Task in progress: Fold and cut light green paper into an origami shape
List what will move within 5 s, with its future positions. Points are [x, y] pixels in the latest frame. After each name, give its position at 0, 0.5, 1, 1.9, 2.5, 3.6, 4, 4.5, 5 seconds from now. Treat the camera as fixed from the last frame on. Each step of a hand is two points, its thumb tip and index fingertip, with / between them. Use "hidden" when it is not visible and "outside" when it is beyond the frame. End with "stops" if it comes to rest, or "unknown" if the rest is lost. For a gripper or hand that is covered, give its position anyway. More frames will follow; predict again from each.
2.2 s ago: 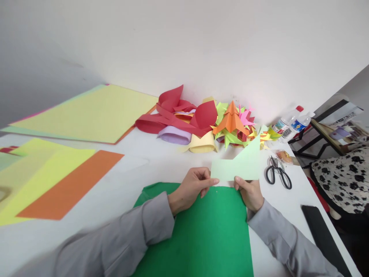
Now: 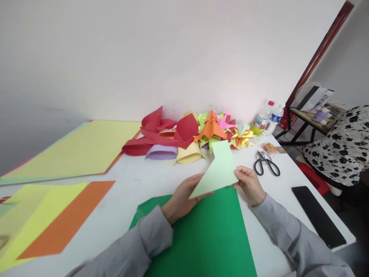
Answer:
light green folded paper: [218, 172] [211, 187] [191, 171] [187, 169] [186, 172] [188, 177] stops
black-handled scissors: [265, 162] [265, 162] [262, 159] [242, 175] [226, 189] [233, 185] [231, 186] [231, 187] [227, 191]
left hand: [208, 178]/[216, 178] [219, 191]/[223, 188] [198, 174]/[205, 177] [187, 166]/[199, 168] [186, 167]/[201, 167] [187, 171]/[199, 171] [188, 171]/[201, 171] [187, 172]/[201, 172] [189, 172]/[206, 174]
right hand: [233, 173]/[232, 177] [228, 179]/[226, 181] [263, 163]/[271, 156] [249, 172]/[241, 172] [239, 176]/[221, 184] [246, 172]/[227, 181] [244, 173]/[225, 184] [244, 175]/[224, 184] [242, 178]/[221, 189]

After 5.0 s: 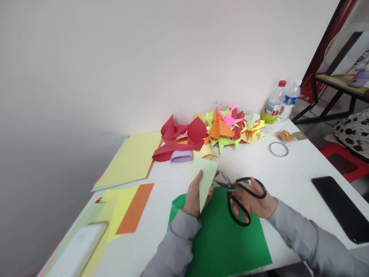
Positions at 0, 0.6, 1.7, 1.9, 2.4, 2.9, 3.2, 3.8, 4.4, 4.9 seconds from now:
light green folded paper: [206, 176] [207, 176] [206, 176] [207, 176] [209, 176] [210, 179] [210, 179] [208, 179] [211, 182] [210, 183]
left hand: [203, 171]/[219, 171] [203, 170]/[218, 170] [203, 171]/[217, 171] [203, 171]/[217, 172] [217, 180]/[219, 180] [219, 182]/[220, 181] [220, 182]/[222, 184] [219, 181]/[220, 183] [220, 183]/[223, 180] [219, 183]/[221, 178]
right hand: [249, 177]/[231, 188] [250, 176]/[232, 189] [251, 176]/[232, 191] [251, 175]/[233, 188] [254, 173]/[236, 184] [245, 182]/[232, 192] [244, 183]/[230, 191] [249, 179]/[228, 189] stops

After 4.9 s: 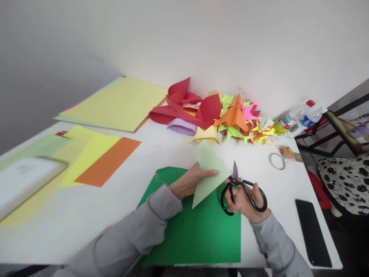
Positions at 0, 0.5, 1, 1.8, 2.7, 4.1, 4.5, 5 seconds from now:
right hand: [256, 182]/[226, 183] [257, 183]/[225, 183] [257, 181]/[227, 182] [255, 183]/[226, 183] [256, 183]/[225, 174] stops

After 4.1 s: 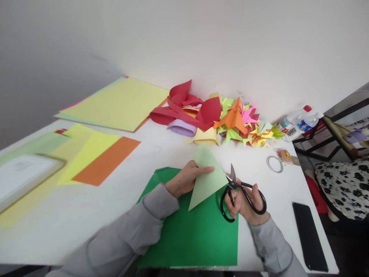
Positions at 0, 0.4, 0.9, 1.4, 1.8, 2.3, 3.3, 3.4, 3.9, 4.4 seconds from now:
light green folded paper: [208, 175] [208, 177] [209, 177] [207, 178] [208, 178] [205, 174] [203, 171] [203, 171] [202, 171] [204, 175]
black-handled scissors: [237, 190] [235, 191] [236, 191] [235, 193] [236, 191] [244, 187] [240, 196] [240, 196] [237, 198] [238, 193]
left hand: [216, 169]/[218, 169] [218, 171]/[221, 171] [217, 171]/[220, 171] [215, 171]/[216, 171] [216, 172]/[217, 170] [212, 169]/[213, 168] [209, 159]/[215, 166] [209, 159]/[214, 166] [209, 159]/[212, 166] [211, 161]/[212, 168]
right hand: [256, 183]/[224, 175] [253, 185]/[223, 174] [254, 184]/[223, 175] [252, 181]/[222, 184] [255, 179]/[222, 179] [264, 181]/[236, 190] [260, 187]/[231, 198] [260, 186]/[230, 198] [256, 189]/[229, 199] [255, 182]/[225, 187]

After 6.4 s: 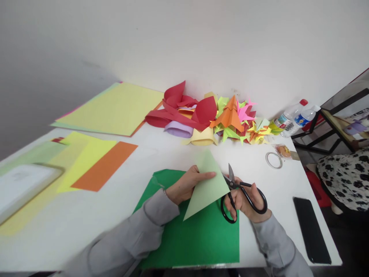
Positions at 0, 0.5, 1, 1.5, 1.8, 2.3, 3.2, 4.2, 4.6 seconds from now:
right hand: [254, 180]/[222, 176] [254, 179]/[222, 180] [250, 182]/[221, 176] [251, 180]/[222, 175] [251, 179]/[222, 175] [252, 181]/[224, 174] [252, 183]/[225, 173] [250, 183]/[231, 185] [249, 184]/[228, 186]

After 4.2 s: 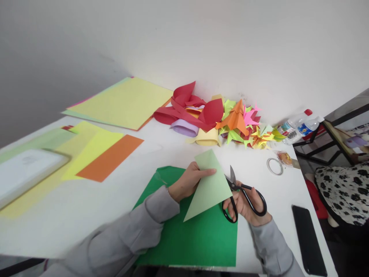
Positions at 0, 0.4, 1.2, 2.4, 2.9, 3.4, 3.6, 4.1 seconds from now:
light green folded paper: [211, 184] [211, 186] [215, 189] [204, 161] [224, 181] [226, 174] [213, 159] [200, 152]
black-handled scissors: [237, 192] [237, 192] [238, 191] [249, 183] [245, 187] [244, 188] [245, 186] [238, 197]
left hand: [218, 172]/[217, 171] [220, 173]/[219, 174] [222, 175]/[221, 177] [206, 159]/[207, 155] [216, 181]/[229, 181] [226, 180]/[227, 181] [217, 168]/[219, 168] [204, 158]/[211, 154]
right hand: [252, 187]/[233, 187] [251, 187]/[230, 189] [253, 186]/[235, 193] [260, 185]/[243, 178] [232, 193]/[238, 176] [233, 196]/[238, 177] [241, 192]/[236, 178] [251, 189]/[223, 192]

